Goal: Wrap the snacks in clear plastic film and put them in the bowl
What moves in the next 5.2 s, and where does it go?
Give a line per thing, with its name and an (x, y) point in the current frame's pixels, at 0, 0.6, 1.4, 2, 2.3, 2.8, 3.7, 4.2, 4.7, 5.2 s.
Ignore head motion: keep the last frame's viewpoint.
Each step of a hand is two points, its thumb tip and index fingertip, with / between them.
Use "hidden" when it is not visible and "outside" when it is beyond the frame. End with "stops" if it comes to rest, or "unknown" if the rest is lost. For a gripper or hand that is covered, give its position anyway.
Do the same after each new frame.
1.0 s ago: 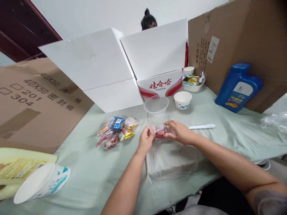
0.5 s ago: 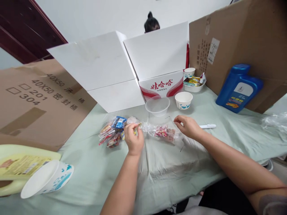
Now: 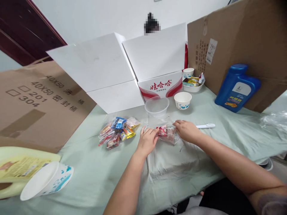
red and white snack packet: (165, 133) (160, 133) (164, 126) (157, 105) stops
clear plastic film sheet: (163, 133) (162, 138) (161, 138) (164, 135) (159, 138) (164, 139) (165, 141) (164, 139) stops
left hand: (156, 137)/(160, 130) (158, 140)/(159, 129) (160, 150)/(157, 130) (160, 149)/(157, 131) (159, 149)/(158, 135) (163, 166)/(161, 153) (151, 144)/(151, 139) (152, 138)/(148, 138) (151, 135)/(147, 130) (150, 135)/(148, 129)
right hand: (176, 128)/(174, 128) (167, 141)/(162, 130) (169, 128)/(166, 123) (158, 105)/(158, 100) (160, 143)/(150, 131) (185, 148)/(182, 148) (180, 131)/(178, 133) (181, 132)/(179, 132) (182, 137)/(181, 135) (183, 140)/(181, 137)

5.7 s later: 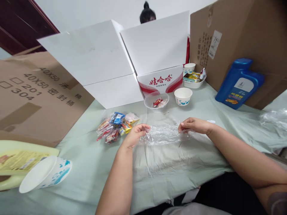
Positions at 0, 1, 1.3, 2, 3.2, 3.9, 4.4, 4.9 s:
clear plastic film sheet: (163, 133) (166, 133) (165, 131) (165, 131) (163, 131) (165, 132) (165, 133) (176, 130)
left hand: (149, 132)/(149, 128) (153, 136)/(153, 130) (150, 129)/(146, 128) (148, 132)/(147, 129) (142, 125)/(142, 127) (142, 127)/(140, 127) (139, 131)/(142, 128) (171, 144)/(170, 130)
right hand: (180, 124)/(181, 132) (182, 128)/(184, 128) (182, 121)/(179, 125) (183, 123)/(181, 123) (185, 119)/(183, 120) (187, 123)/(185, 118) (186, 123)/(186, 120) (194, 116)/(193, 113)

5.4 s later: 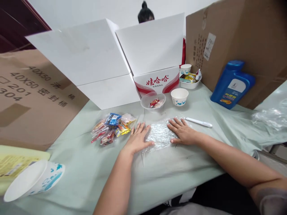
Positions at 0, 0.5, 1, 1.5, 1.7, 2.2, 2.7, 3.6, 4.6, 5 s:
clear plastic film sheet: (161, 134) (162, 132) (163, 133) (164, 132) (164, 132) (169, 138) (169, 137) (174, 136) (173, 127) (167, 134)
left hand: (153, 142)/(150, 126) (148, 149)/(149, 151) (142, 137)/(142, 137) (143, 132)/(141, 130) (142, 131)/(143, 128) (156, 138)/(157, 129) (171, 149)/(175, 139) (172, 151)/(177, 141) (171, 142)/(170, 142) (169, 136)/(167, 132)
right hand: (169, 142)/(167, 125) (184, 145)/(181, 140) (185, 129)/(182, 130) (182, 126)/(184, 124) (182, 127)/(184, 123) (184, 137)/(176, 131) (178, 118)/(171, 124) (171, 131)/(172, 132) (174, 114)/(177, 115) (169, 120)/(171, 120)

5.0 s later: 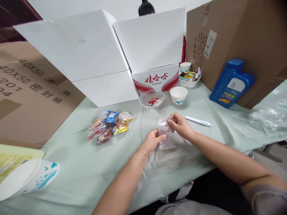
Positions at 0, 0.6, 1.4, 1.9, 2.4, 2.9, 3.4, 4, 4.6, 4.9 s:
clear plastic film sheet: (165, 133) (156, 131) (164, 133) (166, 132) (160, 132) (174, 90) hidden hidden hidden hidden
yellow cake snack packet: (126, 117) (126, 117) (126, 117) (126, 117) (126, 117) (126, 117) (125, 118) (127, 116) (162, 131) (160, 132)
clear plastic film sheet: (126, 115) (126, 115) (126, 115) (126, 115) (126, 115) (126, 115) (125, 116) (127, 115) (162, 130) (160, 132)
white utility knife: (197, 121) (197, 121) (197, 121) (197, 121) (197, 121) (197, 121) (197, 121) (188, 118) (179, 115) (183, 117)
left hand: (167, 134)/(166, 130) (156, 126)/(155, 128) (165, 135)/(162, 126) (164, 139)/(168, 136) (153, 138)/(159, 139) (156, 136)/(158, 137) (138, 124)/(138, 120) (130, 124)/(127, 114) (151, 131)/(160, 132) (151, 131)/(154, 124)
right hand: (167, 119)/(169, 119) (163, 142)/(156, 144) (164, 128)/(165, 125) (168, 127)/(169, 126) (164, 138)/(160, 138) (176, 90)/(174, 90) (171, 91)/(173, 91) (191, 120)/(188, 119) (182, 117)/(178, 114) (171, 131)/(164, 129)

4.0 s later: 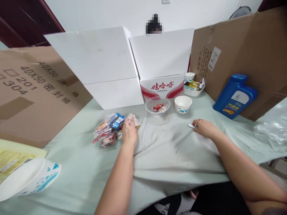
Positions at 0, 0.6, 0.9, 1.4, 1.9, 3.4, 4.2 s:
yellow cake snack packet: (132, 121) (167, 138) (165, 139) (170, 140) (168, 138) (166, 142) (173, 141)
clear plastic film sheet: (132, 119) (167, 137) (164, 138) (169, 139) (167, 135) (158, 141) (174, 141)
white utility knife: (193, 126) (185, 122) (191, 125) (211, 132) stops
left hand: (134, 128)/(133, 118) (157, 137)/(166, 139) (156, 137)/(160, 130) (166, 144)/(168, 137) (156, 130)/(159, 132) (141, 134)/(142, 135) (167, 143)/(170, 139)
right hand: (195, 128)/(193, 127) (187, 125)/(183, 121) (177, 138)/(170, 136) (171, 150)/(168, 129) (187, 129)/(182, 129) (178, 145)/(171, 136) (180, 131)/(179, 123)

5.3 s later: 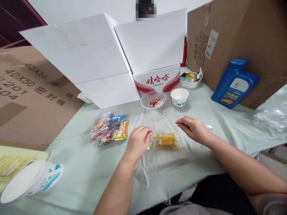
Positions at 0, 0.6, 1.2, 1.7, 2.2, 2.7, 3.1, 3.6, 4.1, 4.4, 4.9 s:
yellow cake snack packet: (165, 141) (159, 138) (160, 156) (160, 103) (156, 104) (154, 105) stops
clear plastic film sheet: (163, 139) (154, 131) (153, 142) (157, 135) (158, 131) (154, 140) (161, 137) (163, 135) (167, 145) (163, 149) (171, 143)
left hand: (150, 132)/(153, 132) (135, 123)/(136, 119) (152, 141)/(152, 132) (153, 143)/(151, 130) (152, 143)/(151, 130) (151, 145)/(150, 130) (146, 148)/(150, 133) (159, 141)/(160, 134) (158, 162)/(159, 132) (161, 168)/(166, 136) (161, 172)/(170, 141)
right hand: (179, 124)/(175, 125) (170, 125)/(164, 125) (162, 162)/(158, 150) (163, 107)/(157, 98) (155, 106)/(154, 108) (169, 154)/(159, 146) (178, 133)/(182, 132) (173, 130)/(170, 125) (192, 138)/(198, 137) (172, 152)/(168, 138) (180, 110)/(178, 110)

